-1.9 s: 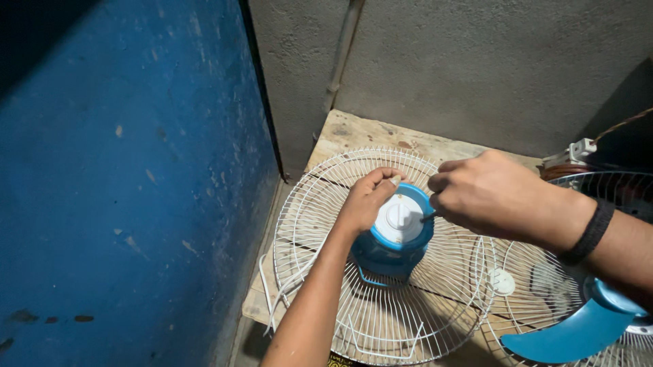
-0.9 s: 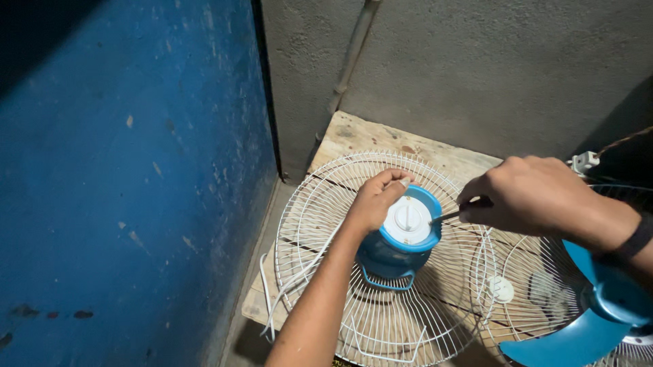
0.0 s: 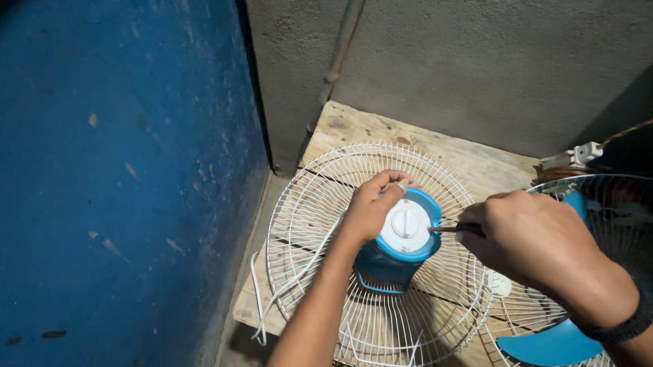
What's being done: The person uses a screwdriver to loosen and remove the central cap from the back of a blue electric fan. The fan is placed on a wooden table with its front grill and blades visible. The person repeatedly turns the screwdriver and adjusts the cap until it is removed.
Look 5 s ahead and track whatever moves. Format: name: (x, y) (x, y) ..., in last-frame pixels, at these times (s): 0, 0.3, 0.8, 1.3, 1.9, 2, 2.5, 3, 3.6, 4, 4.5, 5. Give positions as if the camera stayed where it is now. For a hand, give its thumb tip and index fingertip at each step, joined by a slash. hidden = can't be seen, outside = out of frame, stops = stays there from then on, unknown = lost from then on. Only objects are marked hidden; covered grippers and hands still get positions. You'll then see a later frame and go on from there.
black-handled screwdriver: (462, 227) (448, 226) (460, 225) (477, 226) (467, 220) (465, 220) (463, 218) (444, 223) (451, 222) (450, 227) (466, 226) (470, 221)
right hand: (466, 241)/(468, 229) (458, 237)/(458, 223) (471, 240)/(488, 218) (492, 244)/(491, 218) (473, 228)/(483, 212) (473, 223)/(479, 206) (472, 220)/(479, 201) (449, 224)/(480, 218) (458, 216)/(457, 209) (464, 233)/(489, 221) (478, 242)/(465, 215) (479, 239)/(475, 210)

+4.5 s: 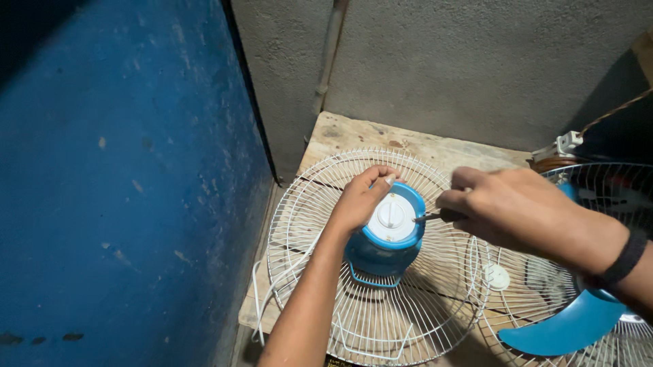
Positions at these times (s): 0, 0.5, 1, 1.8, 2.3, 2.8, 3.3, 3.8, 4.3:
black-handled screwdriver: (447, 214) (450, 208) (445, 210) (438, 206) (436, 207) (427, 215) (433, 216) (441, 209) (430, 215)
right hand: (458, 228)/(446, 204) (458, 224)/(454, 199) (451, 224)/(444, 202) (442, 218)/(445, 201) (441, 218)/(442, 199) (443, 209)/(453, 205) (442, 220)/(472, 215) (443, 225)/(446, 199) (442, 208)/(458, 208)

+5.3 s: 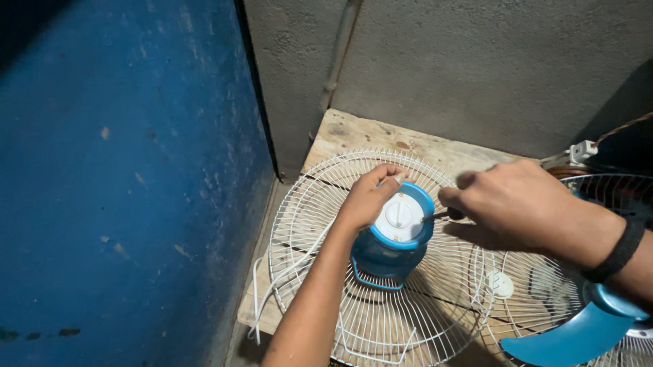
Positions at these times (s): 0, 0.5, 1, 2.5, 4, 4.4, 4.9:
black-handled screwdriver: (452, 213) (434, 216) (458, 208) (446, 209) (454, 205) (452, 205) (448, 205)
right hand: (454, 231)/(452, 200) (457, 207)/(430, 199) (460, 221)/(454, 198) (455, 222)/(464, 207) (457, 213)/(464, 200) (460, 211)/(473, 200) (453, 214)/(464, 203)

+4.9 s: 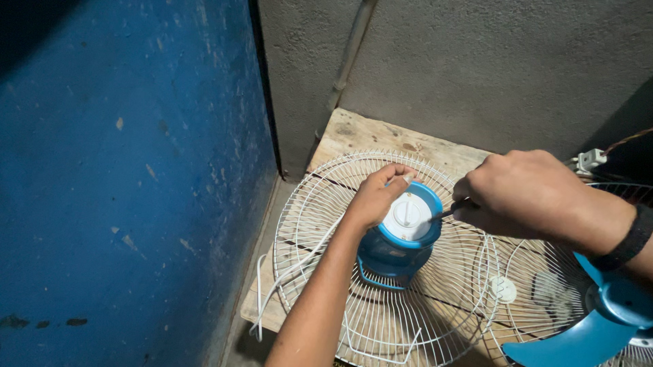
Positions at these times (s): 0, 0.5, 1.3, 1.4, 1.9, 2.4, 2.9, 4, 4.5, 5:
black-handled screwdriver: (458, 207) (457, 208) (440, 219) (440, 217) (451, 213) (452, 213) (468, 210) (465, 209) (466, 209) (458, 213)
right hand: (463, 216)/(475, 205) (459, 216)/(480, 206) (453, 209)/(460, 206) (445, 200)/(452, 200) (472, 205)/(477, 199) (463, 213)/(494, 208) (476, 221)/(486, 203) (469, 219)/(470, 198) (484, 215)/(502, 202) (469, 222)/(487, 212)

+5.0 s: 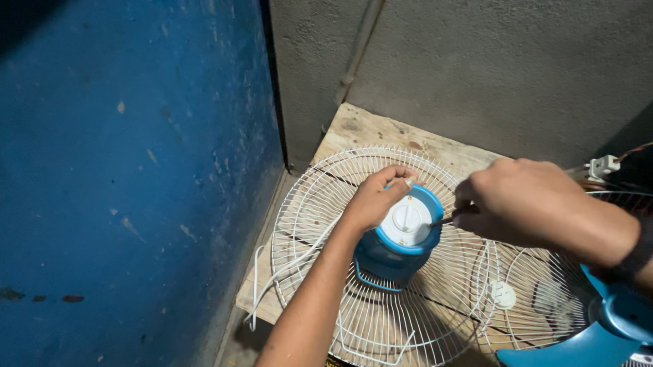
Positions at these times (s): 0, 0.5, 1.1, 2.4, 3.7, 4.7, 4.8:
black-handled screwdriver: (457, 214) (439, 223) (440, 222) (455, 182) (448, 185) (431, 177) (431, 178)
left hand: (407, 184)/(415, 177) (409, 184)/(416, 178) (409, 183)/(417, 178) (400, 178)/(414, 178) (398, 170)/(415, 178) stops
right hand: (467, 224)/(486, 214) (455, 209)/(458, 206) (458, 215)/(463, 210) (460, 196)/(457, 173) (470, 195)/(455, 180) (442, 163)/(445, 158) (444, 166)/(447, 158)

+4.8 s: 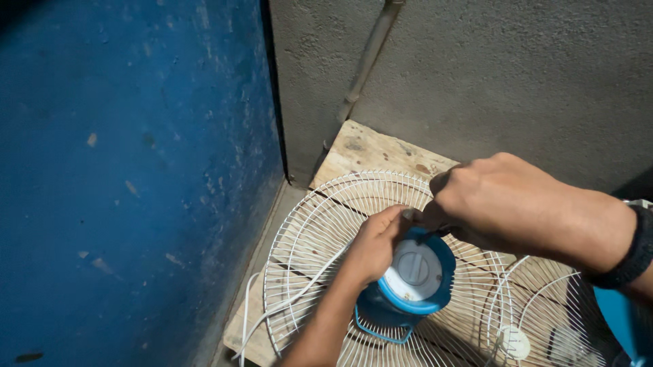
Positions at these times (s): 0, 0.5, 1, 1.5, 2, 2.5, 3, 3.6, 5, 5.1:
black-handled screwdriver: (441, 230) (450, 203) (454, 199) (438, 209) (431, 197) (442, 196) (477, 195) (487, 236) (523, 255) (519, 257)
blue fan motor housing with white wire grill: (404, 290) (406, 286) (400, 286) (400, 287) (401, 286) (399, 282) (400, 266) (406, 260) (404, 294) (405, 294)
left hand: (406, 213)/(423, 217) (407, 211)/(424, 216) (398, 212)/(417, 212) (402, 218)/(417, 222) (404, 208)/(418, 220) (402, 204)/(418, 222) (411, 179)/(428, 204) (411, 298)/(386, 205) (399, 333)/(405, 227) (400, 335)/(406, 225)
right hand: (456, 218)/(460, 209) (418, 209)/(438, 167) (449, 192)/(444, 210) (451, 178)/(449, 173) (440, 171)/(438, 139) (446, 199)/(449, 156) (485, 185)/(501, 152) (511, 229)/(530, 215) (547, 257)/(568, 227) (540, 264)/(559, 223)

